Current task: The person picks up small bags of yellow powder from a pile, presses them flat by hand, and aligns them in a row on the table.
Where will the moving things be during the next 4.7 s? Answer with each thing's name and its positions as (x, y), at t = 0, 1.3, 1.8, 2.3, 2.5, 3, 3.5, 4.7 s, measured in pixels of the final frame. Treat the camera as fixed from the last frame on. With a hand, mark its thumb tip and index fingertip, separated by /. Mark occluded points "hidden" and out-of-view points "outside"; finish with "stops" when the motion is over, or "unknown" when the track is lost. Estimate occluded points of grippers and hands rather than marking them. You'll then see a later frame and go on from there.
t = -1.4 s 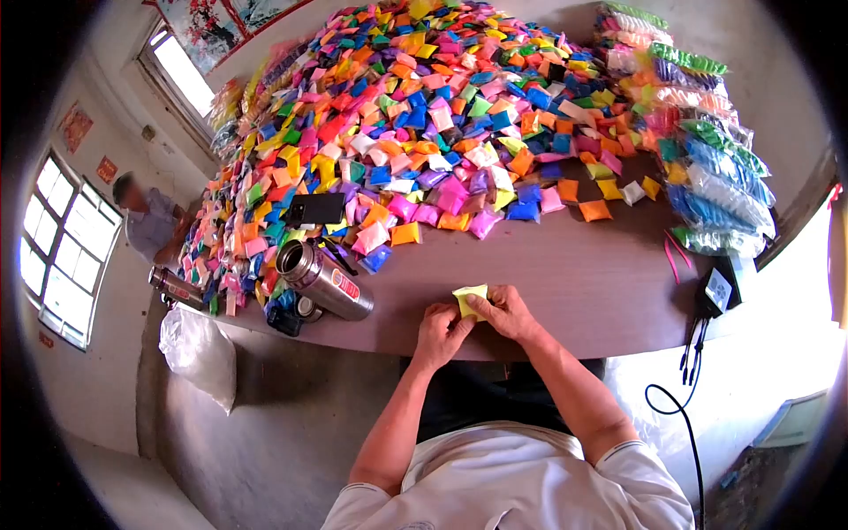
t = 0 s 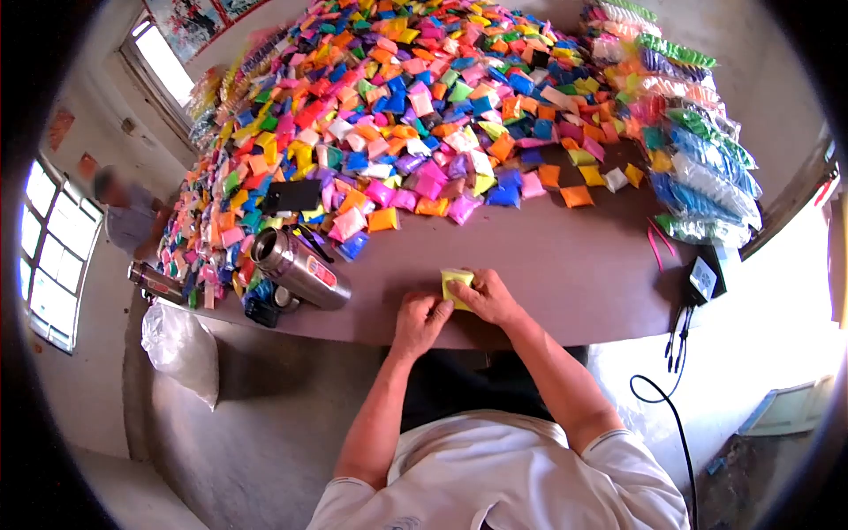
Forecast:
small yellow powder bag: (457, 288) (454, 285) (453, 285) (452, 285) (455, 287) (453, 290) (451, 288) (394, 258)
right hand: (453, 283)/(456, 284) (449, 286)/(449, 280) (449, 288)/(448, 279) (450, 285)/(450, 282) (454, 281)/(453, 281) (450, 286)/(449, 283) (451, 284)/(450, 285) (398, 255)/(401, 243)

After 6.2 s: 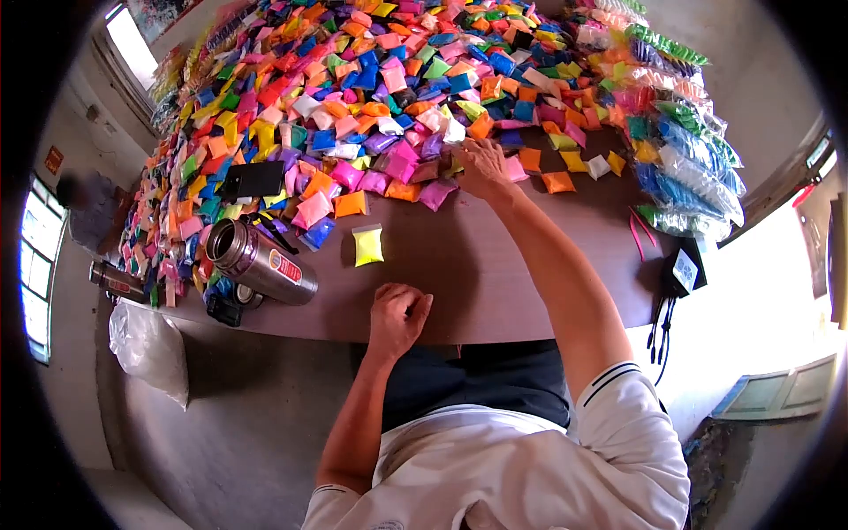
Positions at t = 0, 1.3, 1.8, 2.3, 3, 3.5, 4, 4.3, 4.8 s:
small yellow powder bag: (454, 167) (432, 282) (432, 283) (436, 279) (435, 281) (433, 272) (398, 238) (396, 244) (388, 245)
right hand: (465, 163)/(453, 151) (427, 282)/(427, 288) (422, 290)/(428, 298) (430, 276)/(429, 287) (429, 277)/(429, 284) (435, 267)/(430, 270) (398, 234)/(411, 219) (398, 241)/(412, 213) (394, 240)/(404, 233)

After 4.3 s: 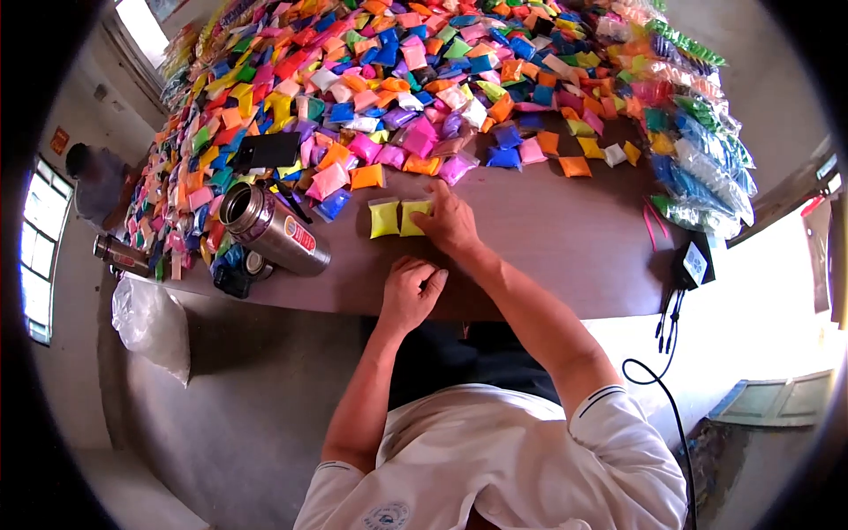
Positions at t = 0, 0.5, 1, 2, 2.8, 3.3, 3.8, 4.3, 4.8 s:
small yellow powder bag: (580, 127) (580, 127) (580, 127) hidden (467, 240) (439, 251) (442, 253) (451, 244) (446, 216)
right hand: (415, 215)/(430, 188) (411, 213)/(421, 208) (556, 136)/(557, 130) (567, 130)/(569, 122) (460, 234)/(457, 225) (442, 261)/(439, 261) (439, 255)/(438, 260) (453, 242)/(445, 243) (448, 213)/(457, 192)

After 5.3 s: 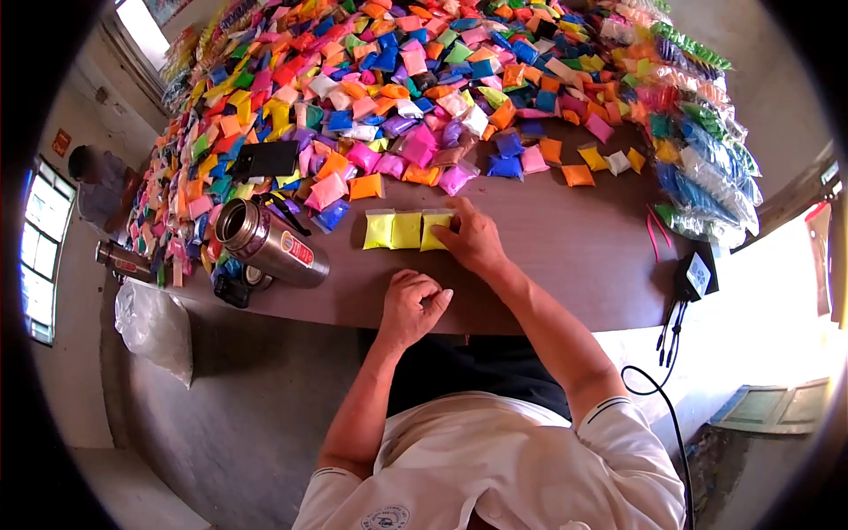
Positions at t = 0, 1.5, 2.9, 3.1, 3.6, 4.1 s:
small yellow powder bag: (493, 97) (493, 97) (519, 99) (505, 165) (452, 270) (447, 279)
right hand: (438, 229)/(448, 204) (484, 163)/(484, 158) (528, 102)/(516, 96) (507, 161)/(498, 160) (455, 273)/(447, 270) (449, 281)/(447, 279)

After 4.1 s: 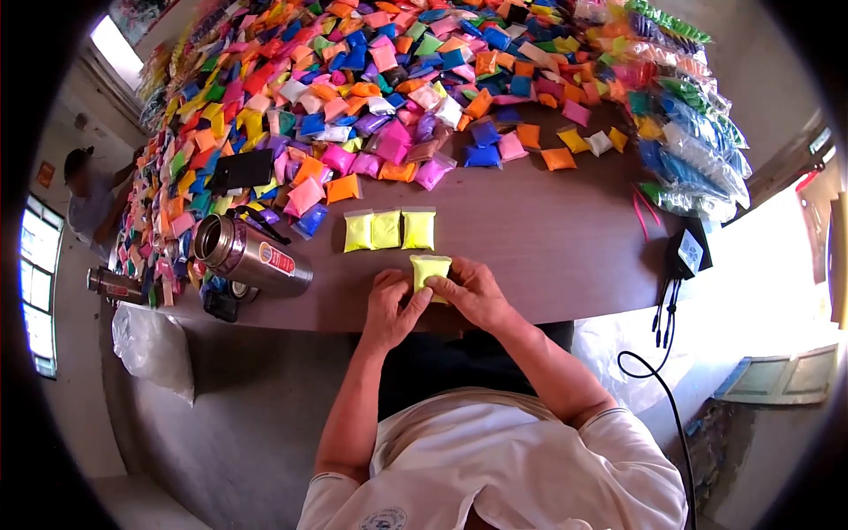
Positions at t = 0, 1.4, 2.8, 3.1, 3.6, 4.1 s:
small yellow powder bag: (429, 276) (466, 230) (441, 231) stops
small yellow powder bag: (352, 144) (352, 144) (352, 144) (352, 144) (345, 141) (397, 225)
left hand: (429, 291)/(420, 291) (438, 295)/(423, 298) (437, 296)/(424, 299) (435, 298)/(422, 301) (436, 298)/(424, 297) (412, 285)/(417, 292)
right hand: (431, 278)/(430, 276) (467, 234)/(469, 234) (407, 176)/(405, 168) (358, 143)/(354, 143) (357, 137)/(357, 135) (421, 222)/(401, 212)

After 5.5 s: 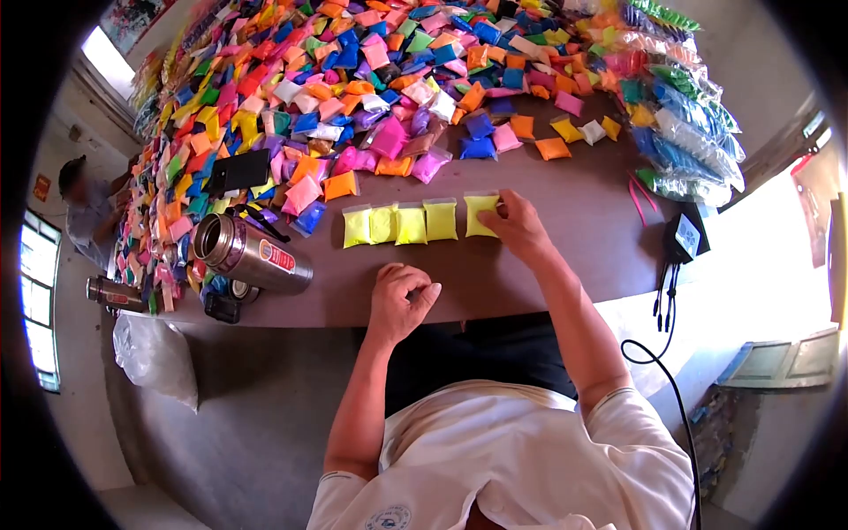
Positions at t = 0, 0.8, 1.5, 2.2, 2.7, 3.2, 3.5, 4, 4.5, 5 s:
small yellow powder bag: (419, 91) (419, 91) (419, 91) (434, 62) (428, 229) (431, 275) (428, 276) (426, 273) (434, 267) (433, 268)
left hand: (439, 286)/(426, 290) (437, 287)/(425, 289) (436, 287)/(426, 291) (437, 289)/(425, 288) (428, 281)/(422, 286) (421, 277)/(419, 279) (429, 284)/(421, 271) (431, 287)/(422, 279) stops
right hand: (482, 215)/(492, 205) (478, 211)/(483, 212) (443, 71)/(442, 75) (447, 55)/(448, 52) (448, 221)/(443, 219) (439, 284)/(439, 277) (429, 284)/(427, 281) (433, 269)/(427, 274) (437, 264)/(435, 265) (432, 275)/(431, 271)

